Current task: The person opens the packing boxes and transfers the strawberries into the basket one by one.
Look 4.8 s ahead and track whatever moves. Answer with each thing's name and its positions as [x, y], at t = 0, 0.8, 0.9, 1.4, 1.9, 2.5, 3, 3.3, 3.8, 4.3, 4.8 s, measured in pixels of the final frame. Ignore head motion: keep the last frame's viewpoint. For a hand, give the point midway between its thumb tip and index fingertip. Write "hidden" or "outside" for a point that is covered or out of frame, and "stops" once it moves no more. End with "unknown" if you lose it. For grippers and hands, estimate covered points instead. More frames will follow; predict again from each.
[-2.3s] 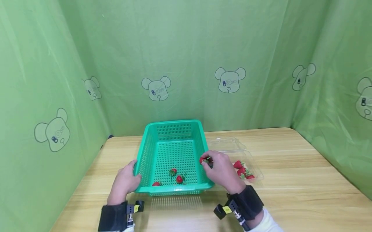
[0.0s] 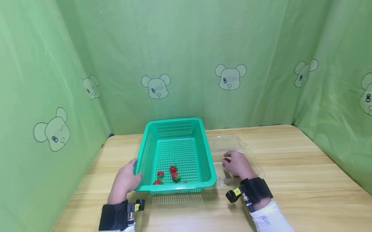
red strawberry: [228, 160] [227, 164] [228, 163] [227, 160] [225, 157] [223, 154] [222, 152] [221, 152] [218, 152] [216, 153] [214, 154]
right hand: [232, 157] [234, 165] [234, 165] [231, 160] [231, 156] [229, 152] [228, 152] [227, 151] [224, 152] [221, 153] [219, 154]

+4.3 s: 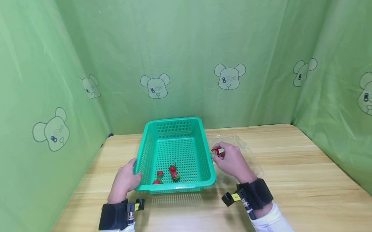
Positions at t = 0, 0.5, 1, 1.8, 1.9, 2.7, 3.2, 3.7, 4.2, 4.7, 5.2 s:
red strawberry: [215, 152] [213, 153] [210, 154] [206, 156] [206, 156] [200, 160] [198, 162] [188, 181] stops
right hand: [220, 153] [218, 153] [215, 155] [212, 157] [211, 157] [206, 161] [203, 163] [202, 163] [213, 154] [234, 150] [241, 155]

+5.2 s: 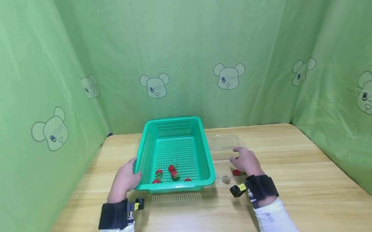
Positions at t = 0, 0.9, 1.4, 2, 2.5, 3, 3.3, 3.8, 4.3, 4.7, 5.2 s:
red strawberry: hidden [231, 162] [229, 160] [228, 157] [226, 154] [225, 153] [224, 152] [222, 151] [220, 150] [216, 150] [213, 152]
right hand: [240, 154] [239, 163] [236, 161] [234, 158] [232, 155] [231, 152] [230, 152] [229, 151] [227, 150] [223, 151] [219, 152]

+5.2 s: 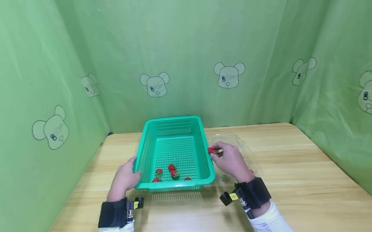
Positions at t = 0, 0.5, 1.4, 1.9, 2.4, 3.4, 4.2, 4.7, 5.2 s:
red strawberry: [213, 151] [209, 152] [202, 155] [195, 162] [188, 155] stops
leafy red strawberry: [225, 179] [225, 179] [225, 179] [225, 179] [225, 179] [225, 179] [222, 179] [221, 175] [221, 164]
right hand: [219, 151] [215, 153] [208, 156] [203, 159] [207, 156] [232, 173] [229, 176] [232, 172] [229, 161]

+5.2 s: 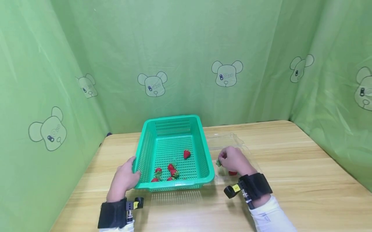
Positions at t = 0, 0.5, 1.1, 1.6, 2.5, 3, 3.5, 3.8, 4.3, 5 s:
leafy red strawberry: [220, 162] [219, 157] [217, 155] [215, 155] [211, 156] [209, 157] [206, 157] [195, 170] stops
right hand: [228, 159] [227, 153] [226, 151] [224, 151] [220, 152] [217, 153] [214, 154] [215, 153] [226, 150] [238, 158]

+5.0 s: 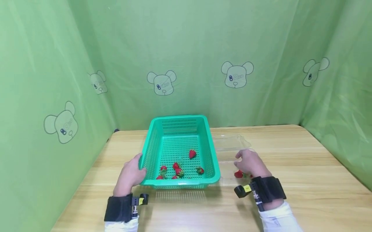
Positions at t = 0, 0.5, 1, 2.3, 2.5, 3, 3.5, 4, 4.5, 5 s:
red strawberry: hidden [238, 167] [236, 166] [234, 159] [233, 158] [231, 156] [228, 155] [227, 154] [225, 154] [223, 154]
right hand: [244, 160] [247, 165] [245, 165] [241, 159] [241, 158] [238, 155] [236, 154] [235, 153] [232, 153] [230, 153]

